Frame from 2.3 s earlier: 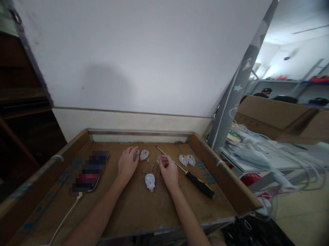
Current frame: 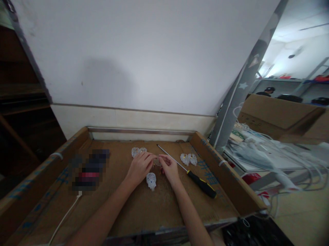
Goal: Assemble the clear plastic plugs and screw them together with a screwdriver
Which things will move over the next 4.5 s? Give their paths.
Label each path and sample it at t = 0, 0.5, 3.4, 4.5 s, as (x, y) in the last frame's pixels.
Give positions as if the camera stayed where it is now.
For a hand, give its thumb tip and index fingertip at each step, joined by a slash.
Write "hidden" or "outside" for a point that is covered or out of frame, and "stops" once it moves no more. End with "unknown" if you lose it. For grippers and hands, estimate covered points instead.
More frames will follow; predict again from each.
clear plastic plug half: (157, 161) (158, 162) (165, 156) (163, 158)
small brass pin: (154, 167) (154, 167) (154, 167) (153, 155)
right hand: (159, 157)/(158, 156) (159, 157)/(157, 157) (165, 155)/(166, 153) (163, 156)/(164, 154)

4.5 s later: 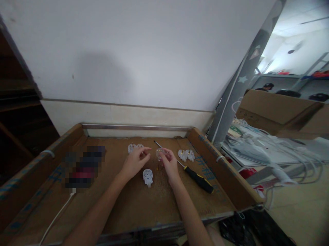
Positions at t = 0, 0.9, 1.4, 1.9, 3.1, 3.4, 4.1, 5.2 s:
small brass pin: (150, 152) (156, 155) hidden hidden hidden hidden hidden hidden
left hand: (149, 154)/(151, 151) (153, 156)/(154, 155) (155, 159)/(155, 154) (156, 169)/(158, 168) (150, 157)/(157, 150) (149, 157)/(158, 150) (151, 154)/(152, 145) (149, 171)/(148, 156)
right hand: (159, 152)/(161, 150) (157, 153)/(158, 151) (162, 150)/(164, 147) (165, 149)/(166, 147) (153, 160)/(153, 148) (154, 161)/(154, 148) (154, 158)/(155, 148) (165, 150)/(159, 148)

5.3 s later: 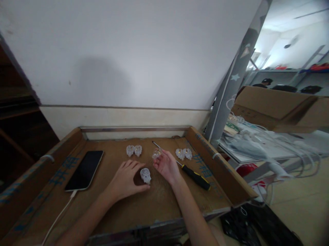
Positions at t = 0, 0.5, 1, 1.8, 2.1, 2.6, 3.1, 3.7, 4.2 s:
clear plastic plug half: (156, 155) (158, 153) (154, 157) (148, 156) (149, 157) (149, 157) (150, 155) (145, 158) (135, 177)
whitish plastic plug half: (145, 176) (148, 157) (145, 158) (145, 157) (148, 155) (148, 154) (150, 151) (145, 154) (133, 179)
left hand: (147, 184)/(146, 166) (148, 167)/(149, 152) (145, 166)/(146, 152) (146, 165)/(146, 149) (149, 161)/(147, 149) (147, 157)/(148, 154) (145, 157)/(147, 153) (142, 159)/(144, 156) (130, 174)/(135, 170)
right hand: (161, 151)/(157, 150) (161, 149)/(157, 148) (155, 152)/(156, 155) (149, 157)/(149, 153) (149, 156)/(148, 152) (152, 154)/(150, 152) (151, 156)/(149, 153) (149, 160)/(147, 156) (173, 176)/(179, 163)

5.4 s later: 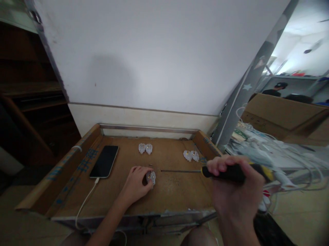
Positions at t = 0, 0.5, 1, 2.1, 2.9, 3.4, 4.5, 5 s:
clear plastic plug half: (151, 178) (151, 176) (151, 176) (156, 173) stops
whitish plastic plug half: (151, 179) (151, 178) (151, 177) (157, 175) stops
black and yellow screwdriver: (212, 172) (203, 176) (201, 169) (230, 186) (229, 185) (226, 174) (198, 150) (191, 148)
small screw: (150, 166) (150, 166) (149, 165) (160, 167) (159, 166) (160, 166) (158, 167) hidden
left hand: (149, 180)/(154, 172) (149, 179)/(154, 172) (149, 179)/(153, 172) (158, 169)/(160, 166) (155, 168)/(158, 160) (155, 168)/(158, 160) (156, 170)/(158, 159) (158, 178)/(158, 168)
right hand: (236, 160)/(228, 166) (235, 168)/(221, 171) (231, 162)/(220, 166) (290, 190)/(266, 187) (292, 190)/(266, 185) (283, 168)/(257, 167) (231, 122)/(217, 135) (213, 117)/(201, 134)

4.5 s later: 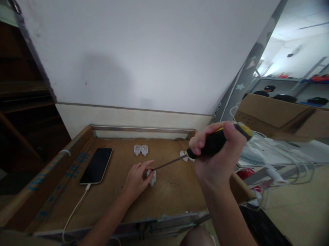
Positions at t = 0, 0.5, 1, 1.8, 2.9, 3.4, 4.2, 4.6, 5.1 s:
black and yellow screwdriver: (195, 151) (188, 149) (194, 151) (190, 154) (179, 151) (172, 142) (169, 145) (170, 141) (174, 141)
left hand: (152, 172)/(154, 161) (154, 180)/(153, 170) (155, 180)/(155, 169) stops
right hand: (230, 121)/(215, 135) (211, 115)/(198, 134) (215, 117)/(206, 134) (211, 117)/(202, 135) (192, 118)/(184, 127) (174, 115)/(177, 103) (171, 114)/(158, 114) (172, 108)/(164, 113) (174, 105)/(173, 114)

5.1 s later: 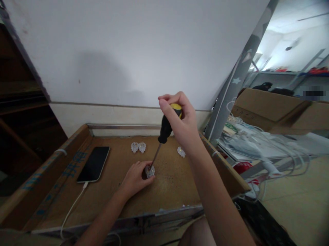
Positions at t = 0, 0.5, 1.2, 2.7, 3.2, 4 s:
black and yellow screwdriver: (164, 135) (160, 137) (164, 139) (145, 136) (156, 141) (173, 137)
right hand: (162, 99)/(163, 108) (155, 100)/(158, 111) (156, 105)/(161, 115) (127, 106)/(130, 108) (138, 109)/(143, 114) (180, 101)/(174, 100)

